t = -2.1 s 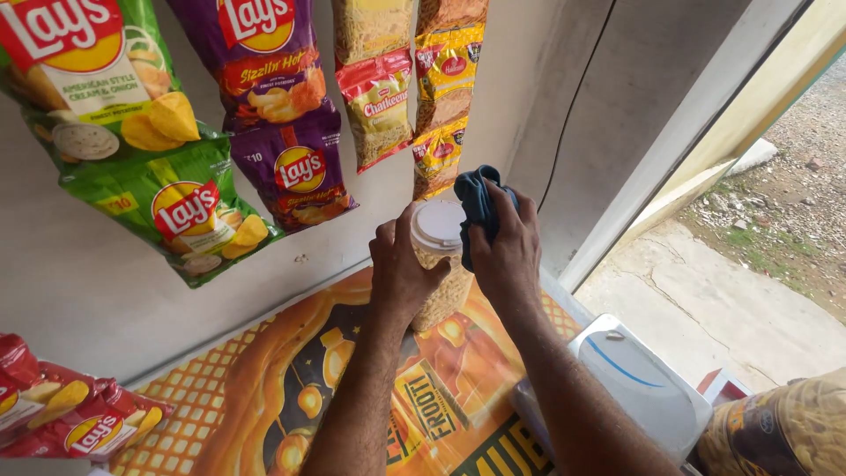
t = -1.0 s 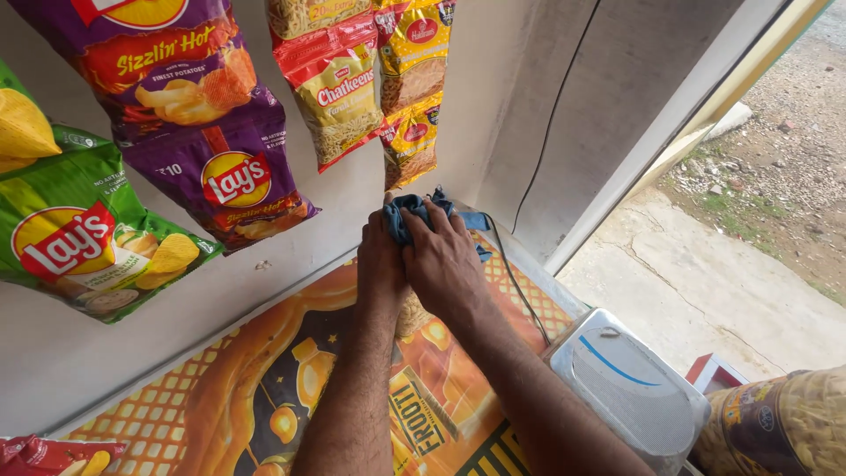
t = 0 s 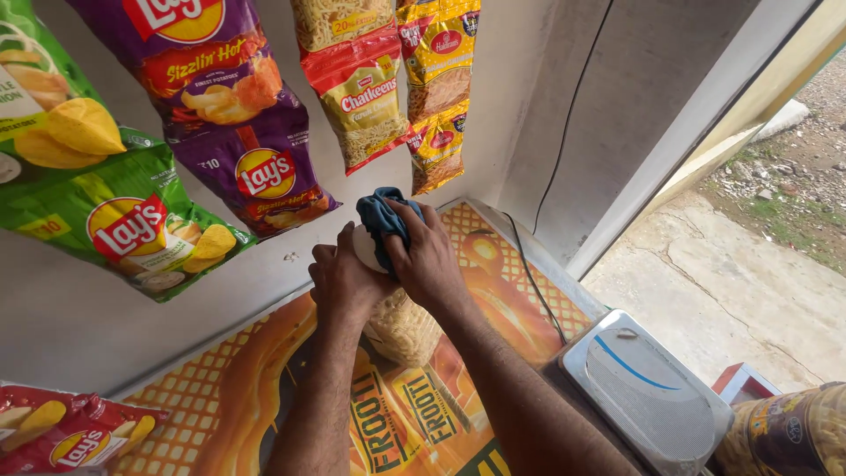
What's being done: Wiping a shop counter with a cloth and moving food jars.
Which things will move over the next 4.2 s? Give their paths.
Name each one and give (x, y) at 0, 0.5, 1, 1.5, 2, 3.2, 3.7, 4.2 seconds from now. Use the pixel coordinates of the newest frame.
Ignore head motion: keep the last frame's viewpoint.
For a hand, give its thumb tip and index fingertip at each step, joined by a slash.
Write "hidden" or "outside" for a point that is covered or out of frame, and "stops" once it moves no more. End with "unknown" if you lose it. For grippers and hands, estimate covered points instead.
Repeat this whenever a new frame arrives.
clear snack jar with white lid: (395, 307) (374, 289) (352, 295) (364, 292) (419, 312) (398, 323) (387, 316) (390, 313)
blue cloth: (385, 217) (414, 279) (413, 283) (418, 274) (460, 295) (438, 279) (426, 293) (434, 339)
left hand: (407, 272)/(350, 224) (373, 238)/(334, 214) (324, 248)/(296, 236) (346, 269)/(349, 240) (443, 259)/(408, 224) (409, 329)/(416, 248) (401, 296)/(390, 244) (396, 275)/(348, 239)
right hand: (387, 236)/(387, 204) (419, 276)/(425, 258) (414, 288)/(423, 269) (416, 284)/(426, 261) (467, 258)/(451, 260) (444, 248)/(428, 241) (437, 259)/(430, 256) (437, 306)/(447, 298)

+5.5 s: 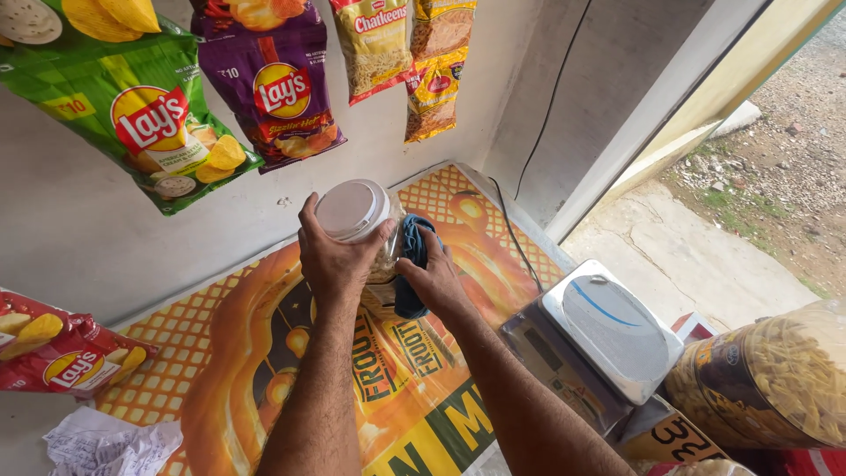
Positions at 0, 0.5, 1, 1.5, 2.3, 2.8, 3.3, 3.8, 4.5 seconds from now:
clear snack jar with white lid: (370, 251) (416, 273) (447, 325) outside outside outside outside outside outside
blue cloth: (412, 262) (447, 299) (495, 360) outside outside outside outside outside outside
left hand: (393, 223)/(314, 194) (451, 265)/(399, 207) (503, 336)/(444, 265) outside/(504, 444) outside outside outside outside outside
right hand: (401, 266)/(423, 227) (411, 316)/(463, 250) (451, 388)/(516, 298) outside/(583, 445) outside outside outside outside outside

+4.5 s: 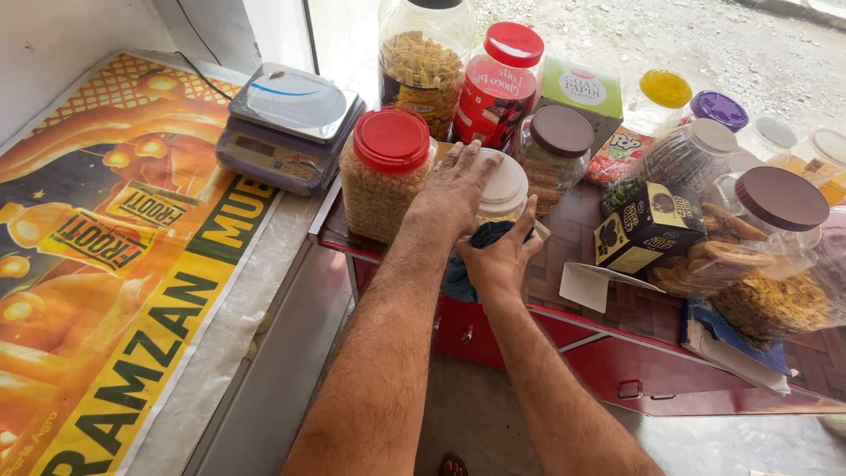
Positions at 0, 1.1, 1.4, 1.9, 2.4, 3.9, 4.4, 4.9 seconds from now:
blue cloth: (471, 259) (463, 223) (394, 225) (236, 195) (128, 158) (122, 204) (109, 184) (101, 164)
left hand: (461, 226)/(498, 156) (450, 189)/(453, 159) (393, 155)/(400, 167) (212, 140)/(204, 145) (72, 148)/(37, 117) (101, 233)/(94, 209) (96, 220)/(77, 199) (45, 194)/(20, 184)
right hand: (454, 241)/(539, 198) (459, 223)/(496, 182) (399, 201)/(411, 155) (248, 159)/(223, 129) (158, 127)/(136, 103) (128, 232)/(110, 206) (114, 219)/(91, 193) (76, 222)/(69, 179)

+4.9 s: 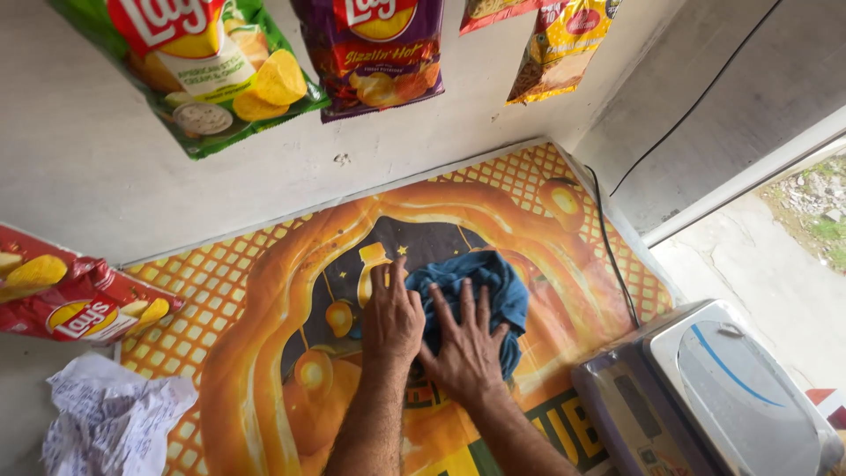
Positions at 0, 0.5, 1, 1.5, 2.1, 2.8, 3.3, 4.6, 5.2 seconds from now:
blue cloth: (473, 294) (462, 235) (466, 202) (515, 174) (555, 158) (418, 195) (514, 198) (475, 225) (485, 241)
left hand: (409, 287)/(399, 258) (436, 283)/(396, 240) (394, 232)/(365, 220) (395, 227)/(370, 207) (392, 232)/(374, 209) (385, 237)/(370, 217) (397, 240)/(391, 204) (448, 250)/(426, 213) (446, 250)/(436, 207)
right hand: (409, 338)/(435, 281) (449, 246)/(446, 217) (462, 216)/(466, 193) (512, 192)/(522, 177) (510, 177)/(519, 153) (417, 237)/(409, 197) (500, 204)/(506, 185) (460, 262)/(463, 237) (478, 285)/(474, 254)

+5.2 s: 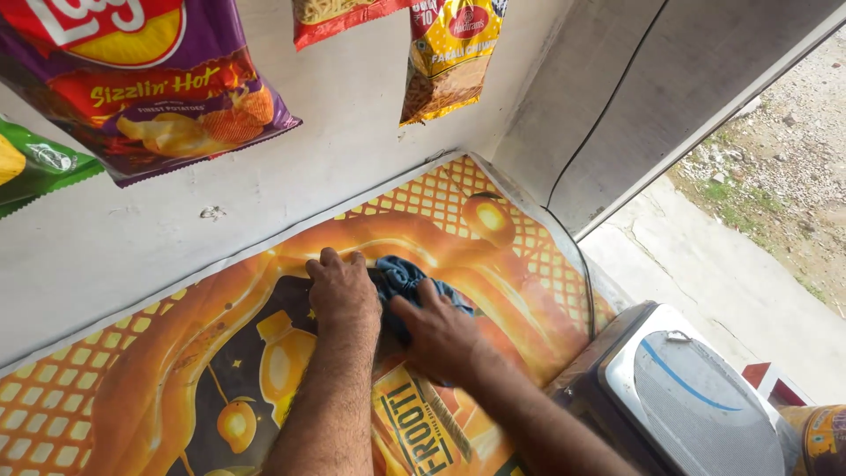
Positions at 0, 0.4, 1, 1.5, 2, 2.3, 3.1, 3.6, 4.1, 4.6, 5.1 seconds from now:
blue cloth: (412, 288) (531, 169) (507, 140) (546, 156) (503, 147) (348, 234) (331, 245) (337, 236) (332, 234) (312, 241) (244, 265)
left hand: (371, 305)/(351, 256) (391, 296)/(349, 246) (375, 302)/(354, 277) (368, 284)/(340, 260) (365, 285)/(347, 269) (386, 305)/(357, 284) (329, 277)/(316, 249) (344, 270)/(320, 245) (333, 247)/(317, 249) (307, 305)/(294, 284) (336, 324)/(316, 304)
right hand: (413, 341)/(403, 305) (527, 201)/(535, 167) (490, 158)/(491, 152) (542, 165)/(556, 160) (547, 101)/(536, 89) (374, 282)/(377, 259) (357, 245)/(374, 212) (380, 214)/(375, 181) (333, 268)/(345, 210) (326, 278)/(297, 248) (276, 314)/(237, 301)

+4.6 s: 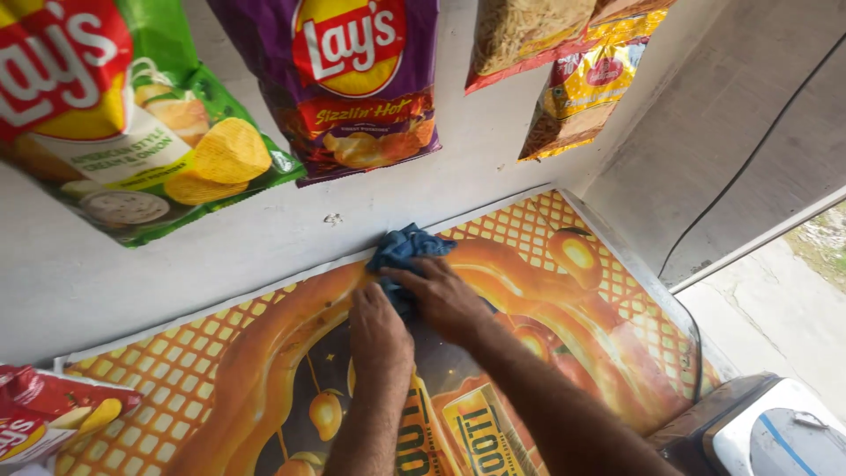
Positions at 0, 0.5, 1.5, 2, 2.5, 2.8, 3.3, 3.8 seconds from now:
blue cloth: (404, 257) (343, 270) (323, 268) (391, 248) (308, 310) (339, 280) (365, 249) (387, 266)
left hand: (390, 316)/(381, 295) (416, 337)/(400, 316) (429, 354)/(385, 336) (421, 360)/(396, 320) (424, 369)/(393, 328) (417, 366)/(396, 314) (368, 329)/(373, 309) (415, 279)/(400, 265)
right hand: (412, 293)/(391, 262) (364, 320)/(333, 303) (299, 343)/(299, 307) (394, 273)/(397, 244) (342, 317)/(345, 298) (361, 301)/(355, 264) (377, 289)/(389, 265) (347, 339)/(354, 304)

